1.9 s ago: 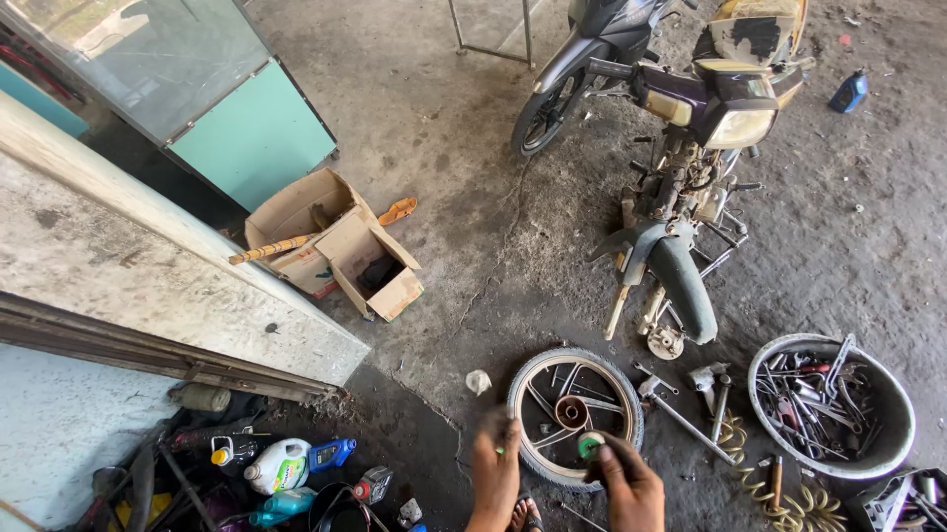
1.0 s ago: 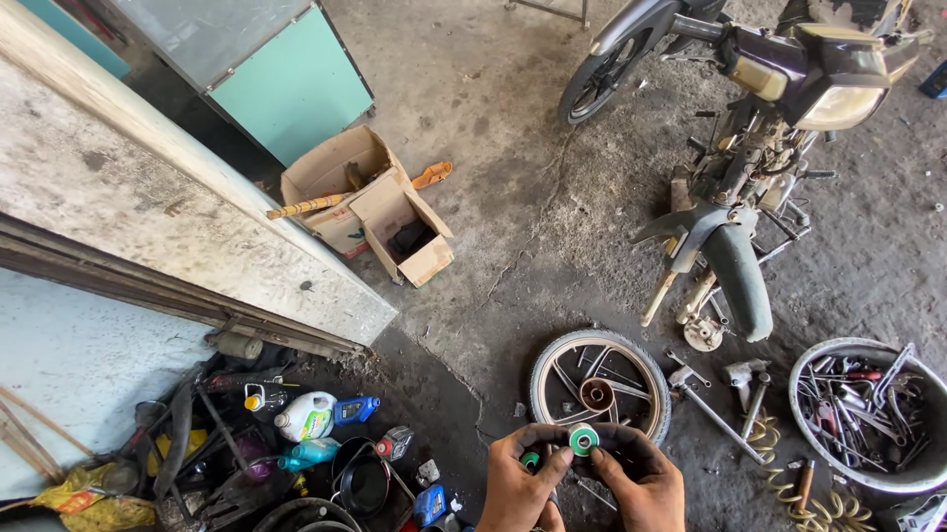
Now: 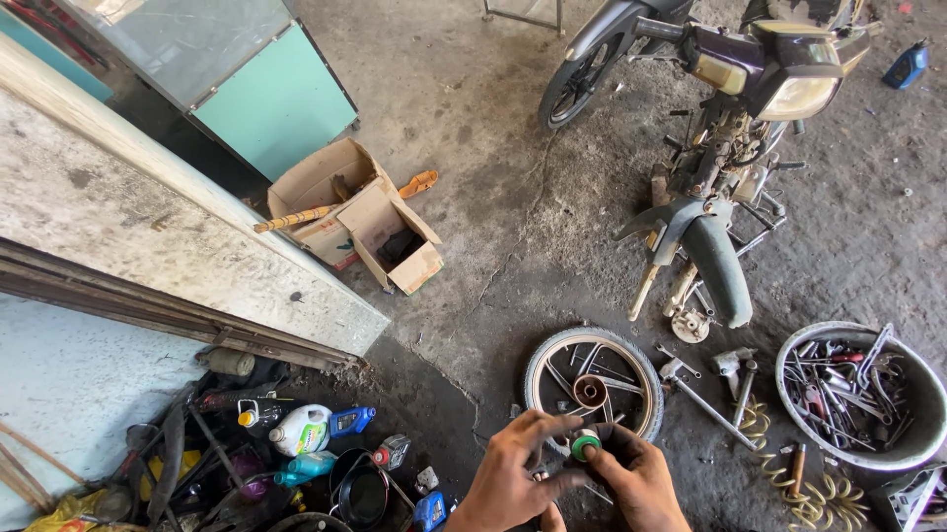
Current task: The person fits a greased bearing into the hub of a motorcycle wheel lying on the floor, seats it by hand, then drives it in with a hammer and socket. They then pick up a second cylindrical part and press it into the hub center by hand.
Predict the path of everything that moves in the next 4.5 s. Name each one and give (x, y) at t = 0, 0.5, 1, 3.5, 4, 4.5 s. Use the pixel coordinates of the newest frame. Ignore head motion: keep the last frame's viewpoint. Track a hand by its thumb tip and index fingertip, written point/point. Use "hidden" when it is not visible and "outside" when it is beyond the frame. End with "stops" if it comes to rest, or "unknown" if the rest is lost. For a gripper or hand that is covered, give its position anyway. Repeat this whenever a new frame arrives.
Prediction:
green-sealed bearing: (586, 446) (587, 458) (578, 465) (621, 412) (608, 380) (672, 359)
left hand: (582, 465)/(571, 423) (583, 479)/(587, 439) (602, 497)/(601, 440) unknown
right hand: (590, 451)/(583, 436) (593, 460)/(577, 446) (591, 461)/(582, 448) (621, 416)/(617, 406) (607, 385)/(604, 372) (674, 360)/(670, 352)

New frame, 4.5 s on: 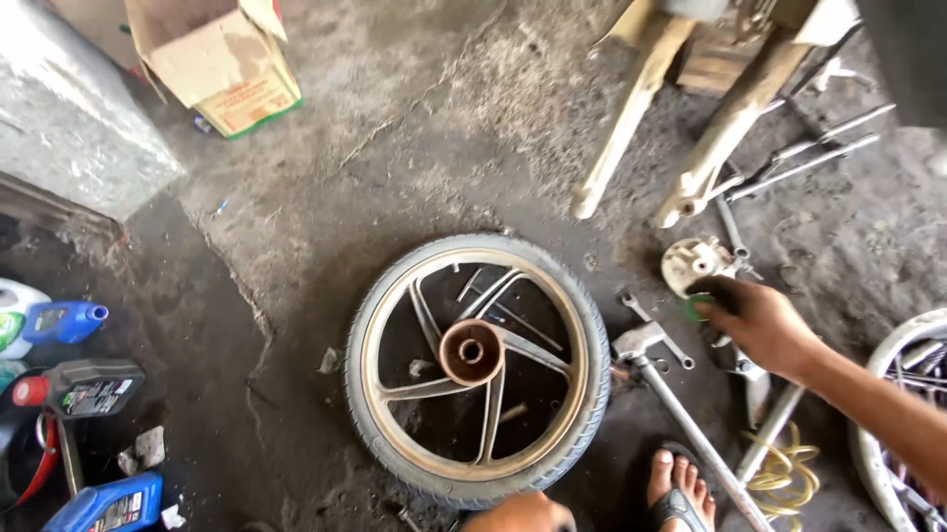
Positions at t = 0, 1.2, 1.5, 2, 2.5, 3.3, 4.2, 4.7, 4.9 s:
thin metal shim strip: hidden hidden (748, 269) (554, 342) (497, 336) (523, 340) stops
left hand: outside (522, 447)/(520, 418) (550, 452)/(533, 415) (558, 391)/(537, 361) (485, 374)/(474, 360) (503, 362)/(494, 355) (508, 368)/(504, 352) stops
right hand: (701, 309)/(695, 292) (767, 286)/(764, 283) (748, 284)/(750, 286) (568, 360)/(564, 359) (518, 358)/(517, 348) (528, 373)/(528, 360) (538, 363)/(541, 348) stops

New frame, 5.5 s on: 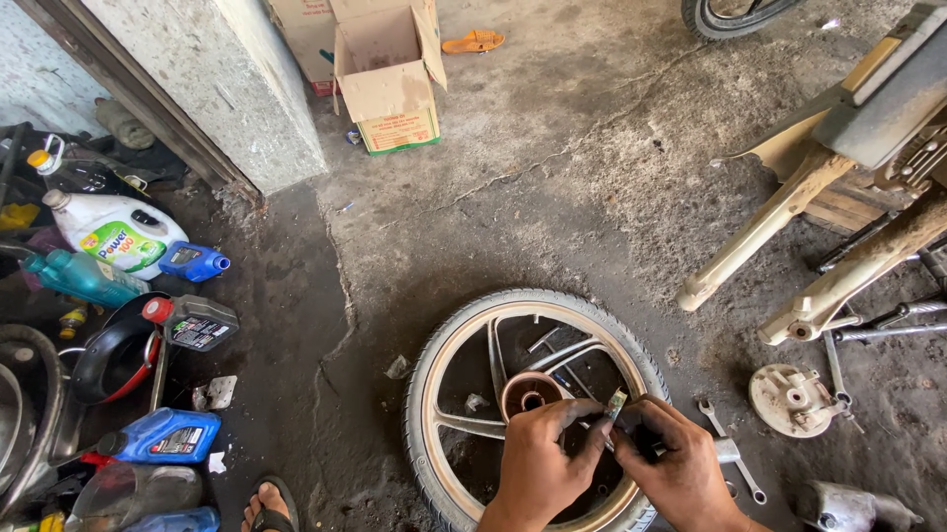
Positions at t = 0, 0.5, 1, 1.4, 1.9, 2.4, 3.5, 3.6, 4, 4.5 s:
thin metal shim strip: (614, 405) (616, 421) (608, 418) (561, 390) (535, 405) (533, 402) (530, 407) stops
left hand: (607, 420)/(598, 412) (580, 400)/(578, 383) (581, 404)/(567, 401) (545, 400)/(537, 397) (523, 402)/(517, 397) (525, 409)/(519, 404) (523, 406)/(521, 392) (520, 407)/(516, 390) (522, 409)/(521, 398) (516, 422)/(520, 408)
right hand: (619, 444)/(621, 422) (632, 433)/(619, 418) (613, 397)/(606, 406) (570, 402)/(579, 397) (543, 400)/(553, 392) (545, 404)/(552, 390) (539, 401)/(545, 386) (538, 402)/(547, 387) (554, 421)/(539, 407) (559, 437)/(537, 408)

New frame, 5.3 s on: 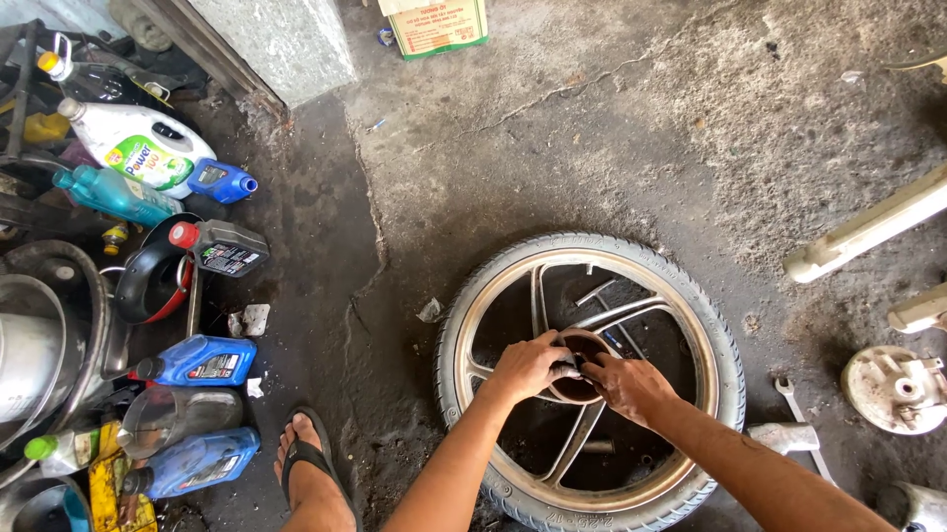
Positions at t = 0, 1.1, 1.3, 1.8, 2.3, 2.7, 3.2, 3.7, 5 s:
right hand: (597, 386)/(583, 365) (597, 378)/(581, 359) (600, 356)/(604, 345) (587, 359)/(594, 341) (585, 356)/(592, 349) (588, 361)/(591, 346) (582, 373)/(576, 346) (582, 373)/(579, 346) (593, 358)/(576, 347)

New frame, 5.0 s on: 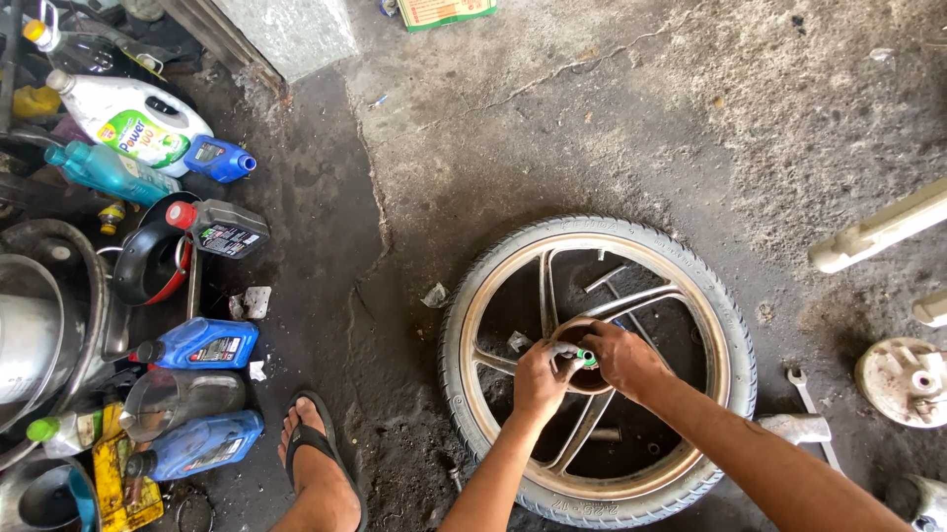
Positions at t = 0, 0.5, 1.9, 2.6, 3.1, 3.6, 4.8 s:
metal-handled hammer: hidden hidden outside (678, 418) (676, 421) (666, 423) (739, 438)
right hand: (600, 346)/(583, 335) (663, 363)/(645, 322) (827, 520)/(863, 486) (654, 434)/(664, 391) (652, 435)/(663, 390) (652, 441)/(662, 393) (690, 453)/(710, 418)

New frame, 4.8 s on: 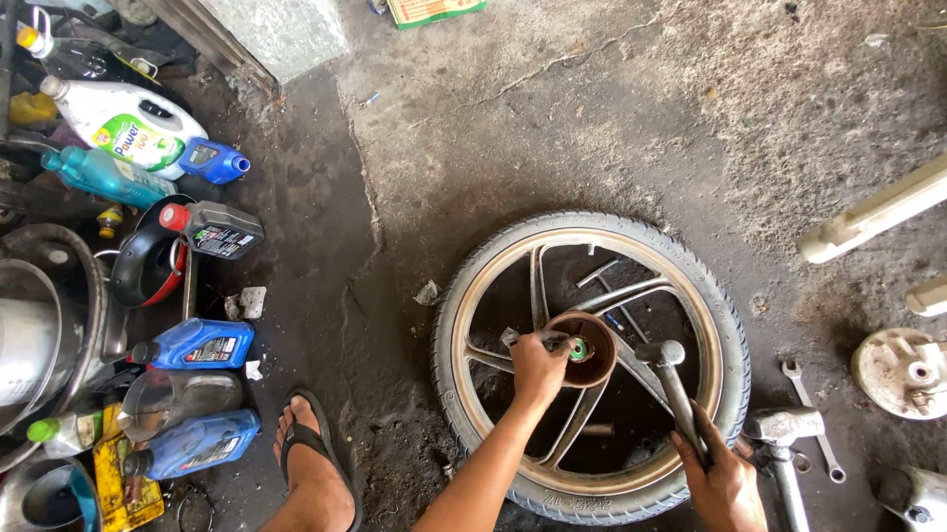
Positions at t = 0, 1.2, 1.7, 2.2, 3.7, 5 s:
metal-handled hammer: (682, 409) (591, 436) stops
left hand: (578, 342)/(566, 340) (551, 341)/(555, 339) (563, 346)/(564, 344) (559, 346)/(558, 341) (576, 354)/(565, 347) (576, 352)/(573, 342)
right hand: (677, 439)/(698, 405) (613, 350)/(622, 348) (598, 356)/(609, 351) (594, 353)/(606, 344) (589, 366)/(597, 331) (609, 330)/(614, 327)

